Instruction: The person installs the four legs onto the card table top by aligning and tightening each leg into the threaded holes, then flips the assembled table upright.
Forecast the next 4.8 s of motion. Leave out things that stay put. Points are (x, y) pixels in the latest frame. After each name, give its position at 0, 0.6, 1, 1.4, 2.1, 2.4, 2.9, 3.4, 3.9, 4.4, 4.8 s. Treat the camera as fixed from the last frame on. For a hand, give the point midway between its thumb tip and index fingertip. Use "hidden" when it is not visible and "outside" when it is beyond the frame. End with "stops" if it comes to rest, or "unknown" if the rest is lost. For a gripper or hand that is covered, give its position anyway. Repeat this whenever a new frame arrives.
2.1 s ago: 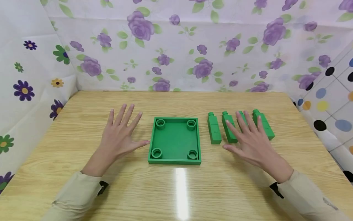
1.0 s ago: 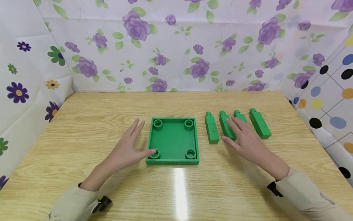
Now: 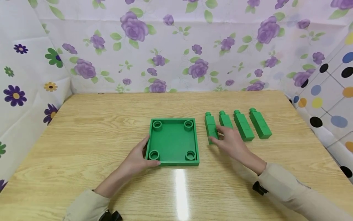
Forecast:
green table leg: (211, 128) (211, 127) (208, 127) (207, 125) (208, 110) (198, 109) (181, 104) (165, 107) (156, 114) stops
right hand: (209, 132) (207, 135) (209, 133) (210, 129) (213, 110) (207, 104) (185, 95) (161, 98) (149, 106) (148, 106) (150, 105)

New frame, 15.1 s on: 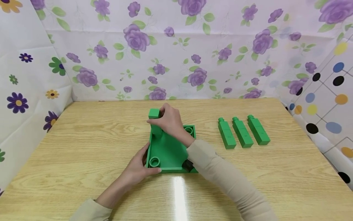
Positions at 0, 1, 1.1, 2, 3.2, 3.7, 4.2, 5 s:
green table leg: (227, 133) (227, 133) (227, 133) (227, 133) (225, 132) (224, 133) (223, 120) (209, 114)
right hand: (153, 118) (155, 117) (158, 118) (210, 123) (224, 139) (225, 136) (226, 121) (215, 104)

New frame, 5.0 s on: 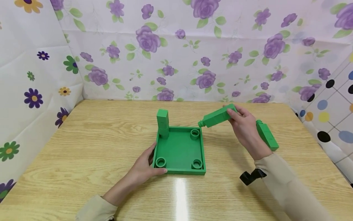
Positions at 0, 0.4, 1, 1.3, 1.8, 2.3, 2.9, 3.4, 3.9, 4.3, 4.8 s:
green table leg: (217, 117) (210, 116) (197, 121) stops
right hand: (223, 107) (207, 107) (191, 113) (190, 115) (191, 115) (193, 116) (194, 116) (193, 117) (192, 120) (192, 120) (194, 112)

